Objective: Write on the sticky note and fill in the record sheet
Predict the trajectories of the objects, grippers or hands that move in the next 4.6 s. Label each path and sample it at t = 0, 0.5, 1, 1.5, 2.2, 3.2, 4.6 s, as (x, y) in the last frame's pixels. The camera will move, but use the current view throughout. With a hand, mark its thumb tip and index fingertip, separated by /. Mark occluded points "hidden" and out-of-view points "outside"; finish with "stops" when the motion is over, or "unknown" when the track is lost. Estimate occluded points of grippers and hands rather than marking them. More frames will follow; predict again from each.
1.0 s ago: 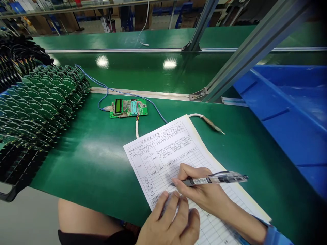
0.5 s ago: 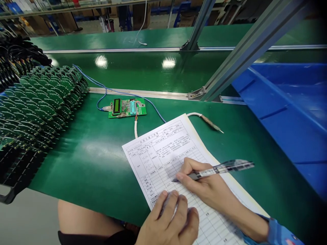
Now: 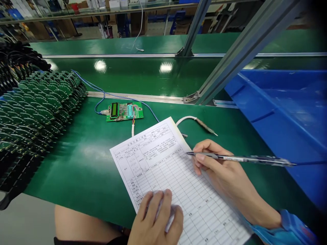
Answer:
black and clear pen: (238, 159) (221, 170) (195, 164) (193, 165) (195, 163) (193, 163) (193, 168)
printed white record sheet: (173, 189) (164, 191) (163, 191) (163, 188) stops
left hand: (176, 222)/(177, 208) (170, 218)/(174, 202) (171, 217)/(174, 204) (169, 211)/(175, 206) (177, 209)/(175, 208) (176, 213)/(182, 202) (184, 222)/(182, 201)
right hand: (194, 151)/(194, 154) (177, 168)/(182, 172) (165, 168)/(174, 178) (165, 169)/(173, 178) (164, 169)/(173, 179) (165, 167)/(173, 176) (162, 171)/(174, 179)

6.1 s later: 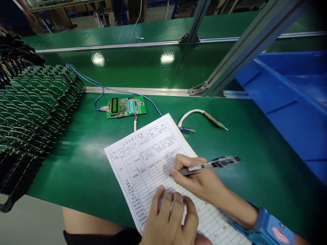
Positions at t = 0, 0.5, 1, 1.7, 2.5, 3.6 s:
black and clear pen: (205, 166) (206, 168) (206, 168) (207, 168) (212, 162) (215, 162)
left hand: outside/(190, 201) (211, 236)/(188, 197) (211, 237)/(189, 197) (210, 234)/(188, 196) (207, 231)/(187, 195) (210, 232)/(188, 195)
right hand: (171, 167)/(186, 177) (169, 168)/(183, 179) (169, 167)/(184, 178) (171, 167)/(186, 178) (175, 164)/(190, 174) (177, 163)/(195, 174)

